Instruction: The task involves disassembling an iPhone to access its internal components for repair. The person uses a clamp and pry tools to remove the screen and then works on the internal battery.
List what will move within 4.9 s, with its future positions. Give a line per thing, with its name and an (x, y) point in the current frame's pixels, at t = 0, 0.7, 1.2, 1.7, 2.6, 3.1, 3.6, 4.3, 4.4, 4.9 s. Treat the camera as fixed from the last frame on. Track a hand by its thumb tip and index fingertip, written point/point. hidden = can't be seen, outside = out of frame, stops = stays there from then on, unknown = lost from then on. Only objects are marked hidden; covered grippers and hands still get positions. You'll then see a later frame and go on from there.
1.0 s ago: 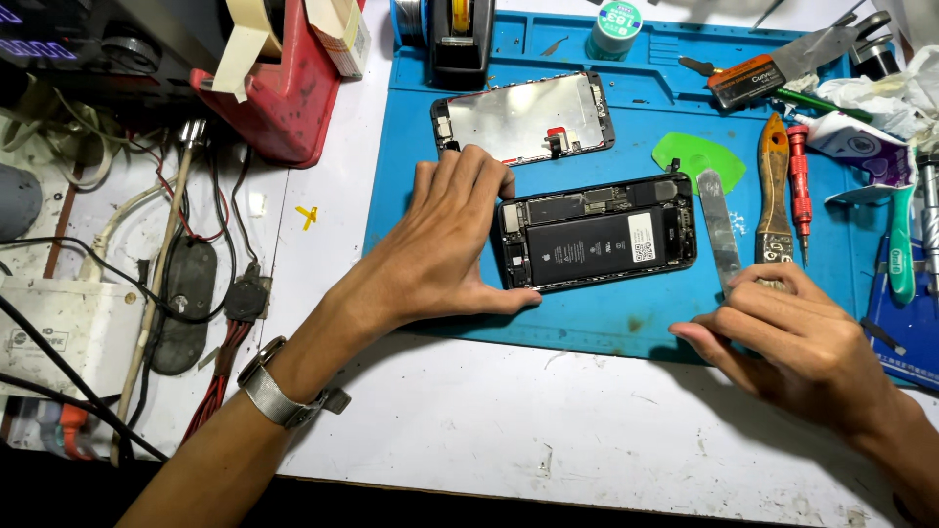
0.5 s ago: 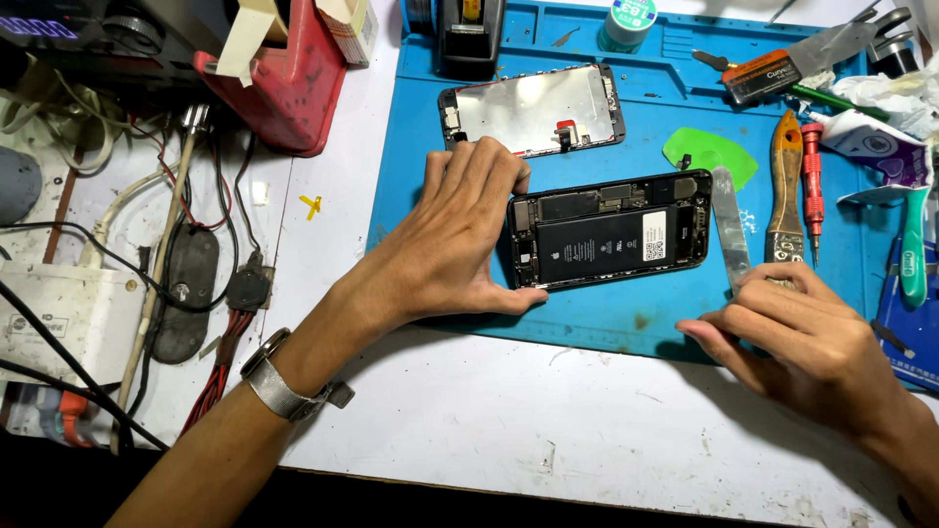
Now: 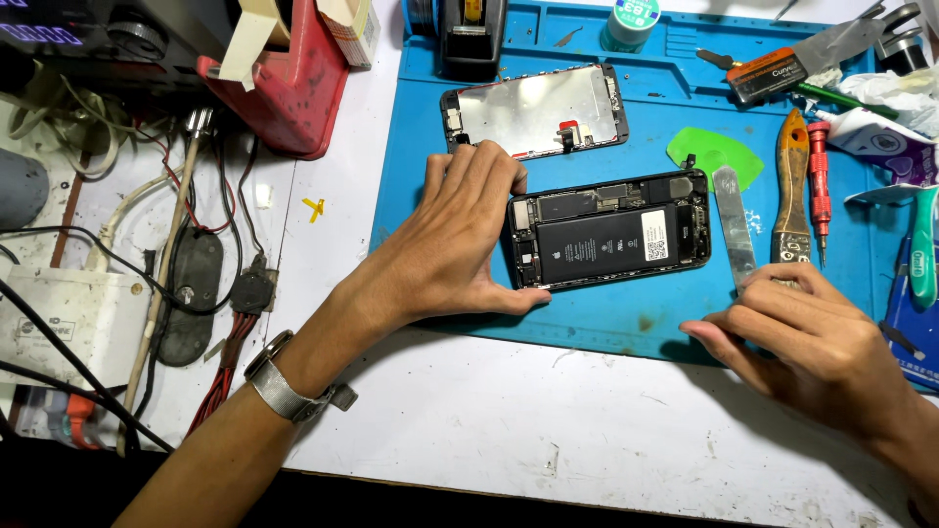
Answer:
opened black iPhone body with battery: (609, 229) (611, 228) (620, 224) (618, 232) (616, 232) (616, 232) (616, 232) (600, 246) (597, 245) (591, 243)
silver precision screwdriver with black cap: outside outside outside outside outside outside (933, 160) (586, 179) (592, 176) (573, 216)
left hand: (549, 303)/(518, 197) (549, 300)/(518, 199) (556, 284)/(540, 184) (551, 286)/(547, 186) (558, 286)/(532, 186) (563, 311)/(523, 197) (560, 310)/(519, 204) (563, 254)/(557, 207) (560, 246)/(556, 218) (525, 205)/(543, 185)
right hand: (691, 339)/(722, 335) (689, 340)/(722, 335) (694, 324)/(732, 326) (746, 287)/(736, 266) outside outside (935, 111)/(933, 69) (605, 187)/(699, 135) (608, 187)/(704, 138) (599, 231)/(686, 197)

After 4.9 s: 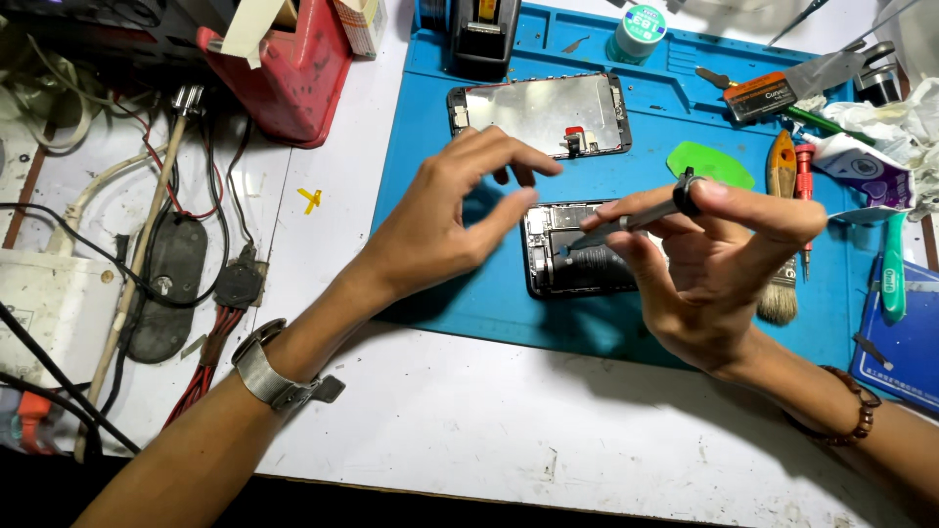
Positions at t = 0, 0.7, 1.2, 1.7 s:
silver precision screwdriver with black cap: (634, 219) (619, 216) (617, 248) (605, 247)
left hand: (541, 209)/(559, 190) (503, 194)/(535, 205) (502, 195)/(532, 203) (520, 207)/(531, 203)
right hand: (619, 238)/(714, 208) (607, 242)/(680, 205) (594, 257)/(680, 223) (611, 229)/(664, 203)

